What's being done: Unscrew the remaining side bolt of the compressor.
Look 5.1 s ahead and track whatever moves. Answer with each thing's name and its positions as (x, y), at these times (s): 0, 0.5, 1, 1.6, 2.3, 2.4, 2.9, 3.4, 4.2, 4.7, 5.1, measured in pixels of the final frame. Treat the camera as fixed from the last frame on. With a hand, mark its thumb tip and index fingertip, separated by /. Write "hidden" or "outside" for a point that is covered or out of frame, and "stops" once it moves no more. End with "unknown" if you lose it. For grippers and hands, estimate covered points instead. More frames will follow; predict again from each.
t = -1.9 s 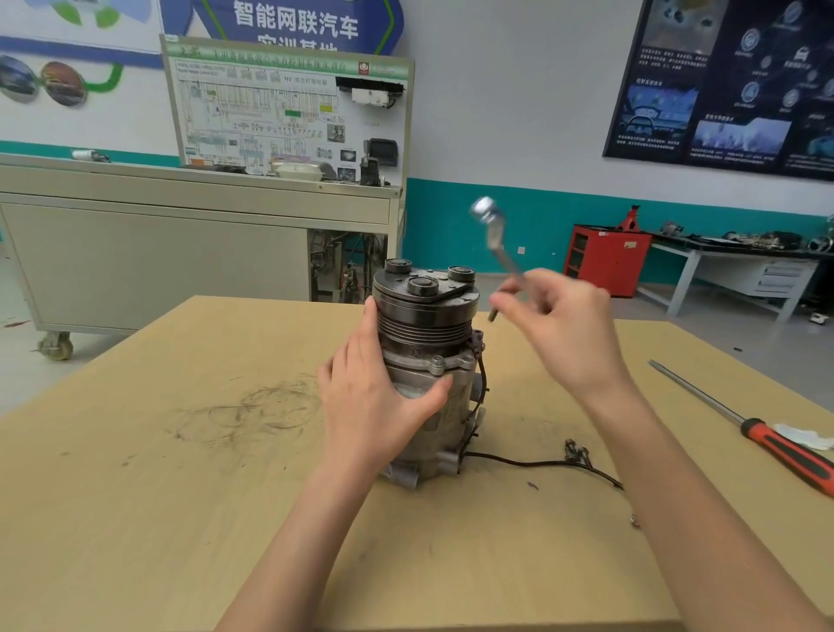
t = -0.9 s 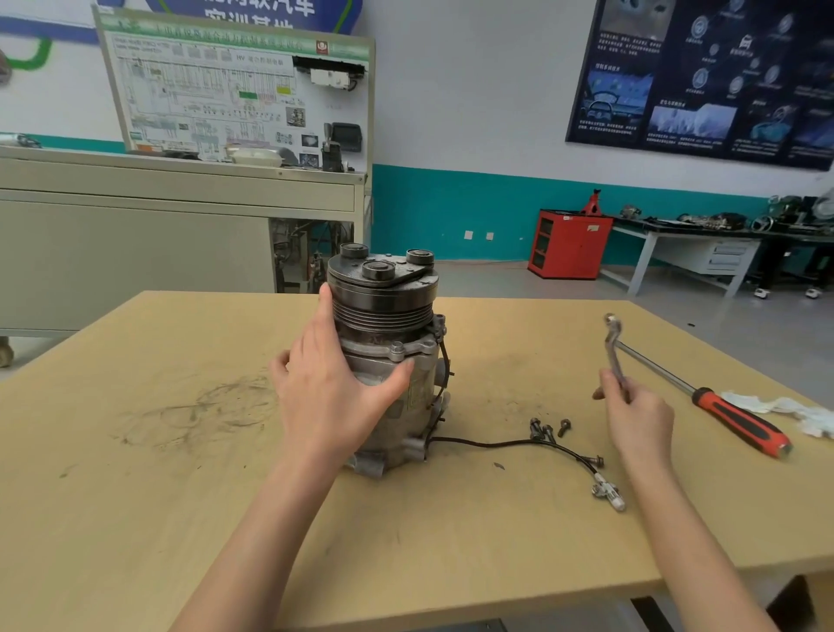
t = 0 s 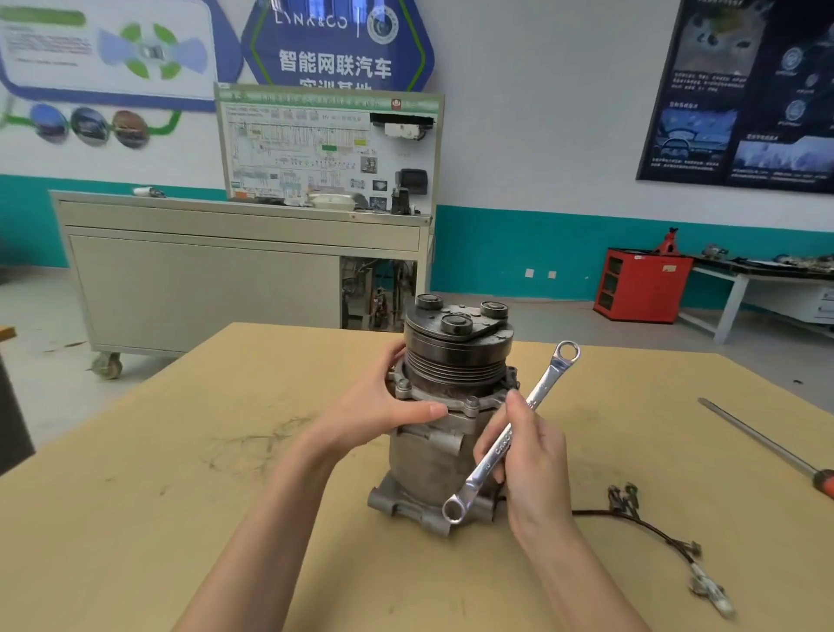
silver offset ring wrench: (512, 431) (587, 421) (637, 450) (551, 420) (604, 391) (569, 366) (608, 333) (510, 385) (554, 359) (585, 354) (495, 450)
left hand: (448, 414)/(426, 341) (459, 419)/(376, 317) (452, 418)/(380, 328) (450, 423)/(379, 329) (452, 419)/(387, 331) stops
right hand: (508, 389)/(485, 449) (592, 388)/(547, 409) (578, 408)/(555, 401) (502, 394)/(517, 397) (571, 372)/(541, 382) (549, 352)/(533, 364) (577, 315)/(555, 346) (483, 381)/(524, 398) (541, 350)/(538, 350) (542, 349)/(531, 354) (477, 425)/(494, 410)

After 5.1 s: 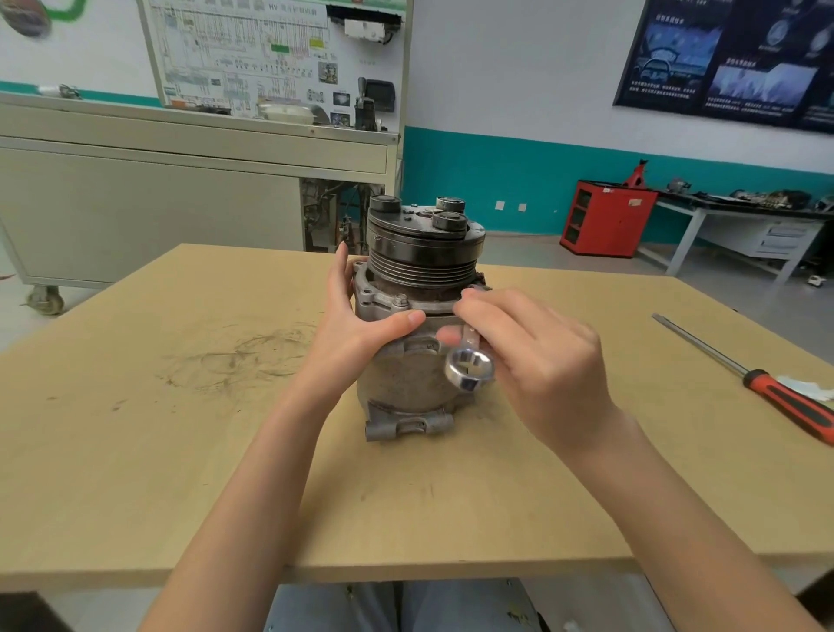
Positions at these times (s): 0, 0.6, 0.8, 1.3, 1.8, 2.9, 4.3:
silver offset ring wrench: (469, 341) (537, 256) (591, 240) (434, 326) (423, 328) (549, 237) (590, 310)
right hand: (451, 316)/(469, 303) (550, 238)/(530, 248) (569, 224)/(539, 241) (442, 292)/(449, 289) (434, 300)/(441, 291) (558, 214)/(528, 232) (565, 280)/(524, 292)

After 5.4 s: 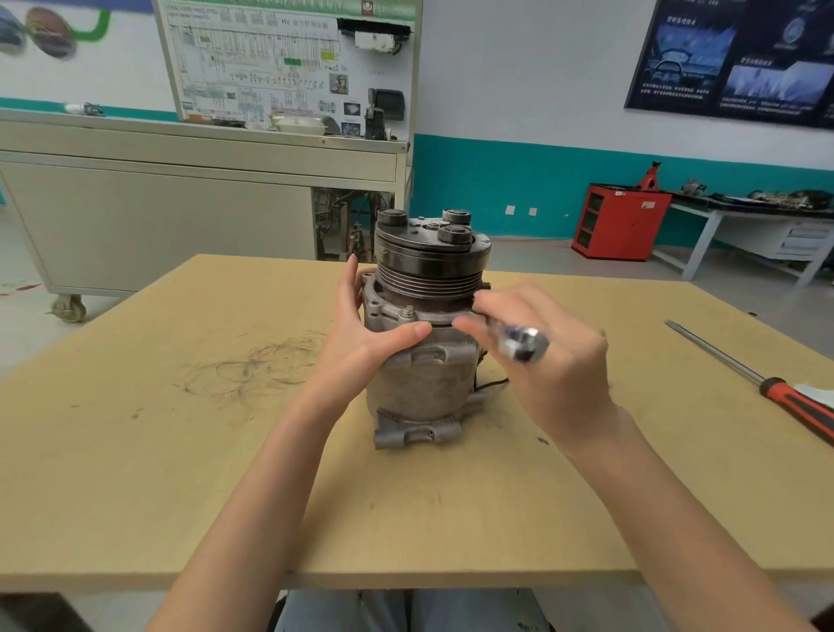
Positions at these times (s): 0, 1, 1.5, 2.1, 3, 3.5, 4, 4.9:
silver offset ring wrench: (506, 334) (585, 246) (474, 332) (591, 301) (548, 289) (480, 355) (529, 263) (516, 314)
right hand: (465, 311)/(479, 309) (587, 221)/(549, 244) (447, 303)/(474, 312) (569, 283)/(541, 296) (501, 273)/(506, 274) (447, 320)/(475, 315) (526, 245)/(510, 258) (474, 297)/(486, 294)

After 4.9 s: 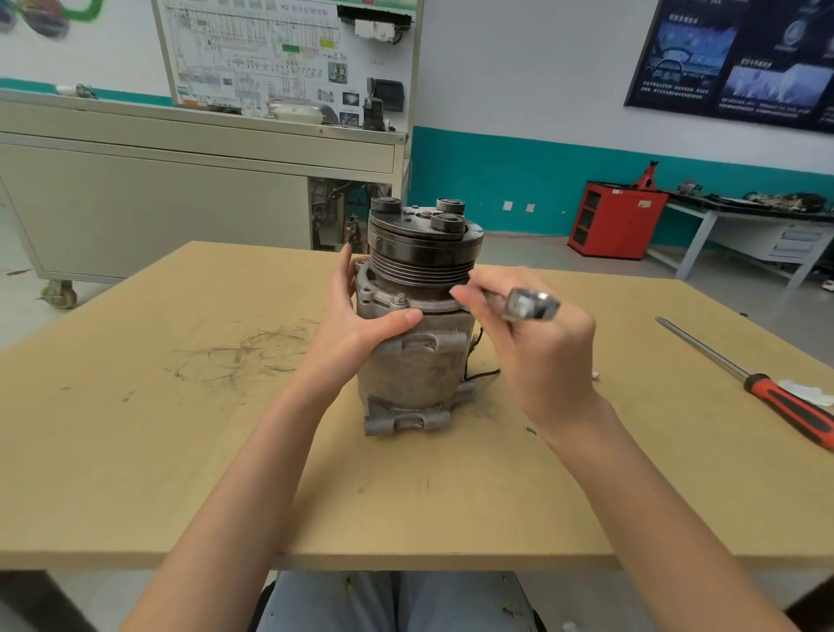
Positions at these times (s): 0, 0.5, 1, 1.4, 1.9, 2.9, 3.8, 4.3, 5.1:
silver offset ring wrench: (506, 302) (423, 302) (533, 265) (551, 225) (478, 326) (437, 313) (550, 233) (495, 287) (507, 259)
left hand: (423, 316)/(353, 240) (430, 303)/(353, 230) (414, 298)/(349, 233) (412, 299)/(350, 237) (416, 301)/(350, 236) (410, 310)/(353, 241) (417, 302)/(350, 235) stops
right hand: (465, 284)/(477, 282) (428, 280)/(449, 297) (531, 248)/(517, 258) (559, 197)/(517, 223) (440, 302)/(461, 296) (440, 291)/(458, 301) (545, 214)/(532, 224) (460, 277)/(484, 283) (503, 244)/(493, 253)

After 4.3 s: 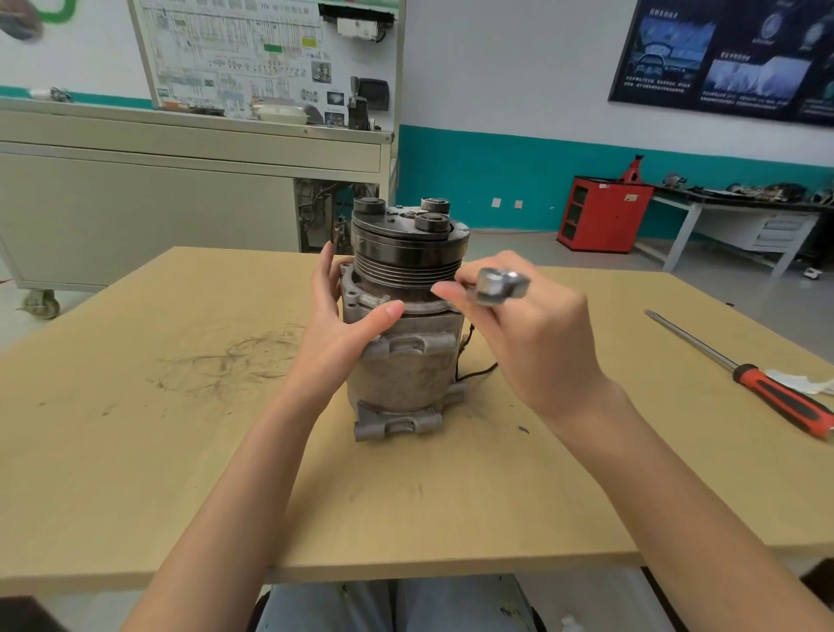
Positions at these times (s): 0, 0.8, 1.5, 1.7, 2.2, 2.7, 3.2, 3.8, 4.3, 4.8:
silver offset ring wrench: (482, 288) (494, 258) (475, 254) (425, 318) (541, 268) (533, 232) (497, 311) (486, 251) (547, 226) (490, 306)
right hand: (446, 279)/(470, 284) (490, 243)/(479, 252) (443, 259)/(463, 272) (424, 285)/(444, 295) (530, 257)/(505, 268) (530, 210)/(518, 222) (457, 295)/(463, 290) (483, 224)/(480, 240) (519, 210)/(484, 239) (458, 291)/(457, 285)

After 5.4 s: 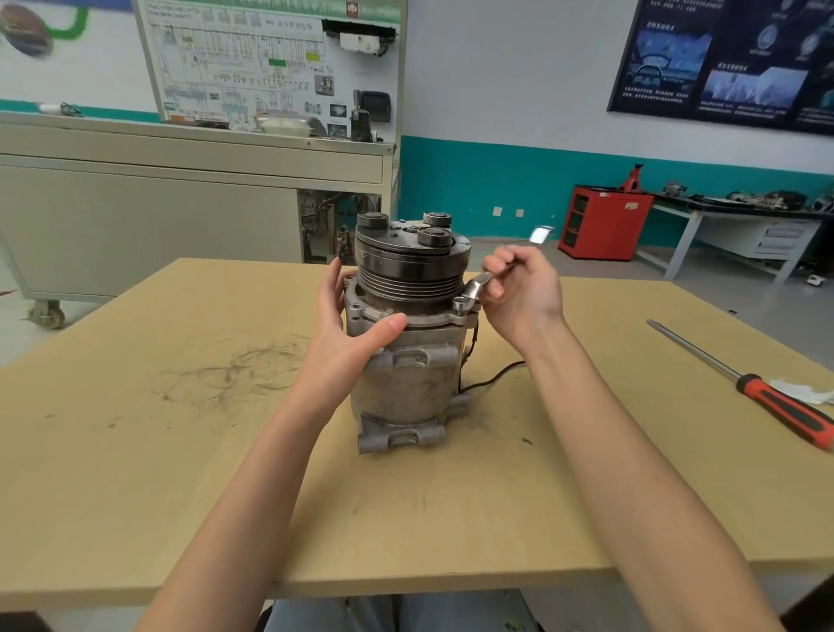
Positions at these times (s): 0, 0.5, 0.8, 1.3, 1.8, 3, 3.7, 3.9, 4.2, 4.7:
silver offset ring wrench: (503, 267) (569, 239) (477, 321) (526, 263) (570, 236) (528, 349) (498, 267) (501, 273) (588, 276) (551, 404)
right hand: (504, 250)/(506, 261) (545, 213)/(510, 245) (442, 302)/(454, 300) (525, 243)/(524, 258) (577, 208)/(531, 232) (483, 320)/(476, 311) (495, 250)/(487, 248) (504, 252)/(487, 259) (573, 249)/(539, 269) (527, 370)/(499, 357)

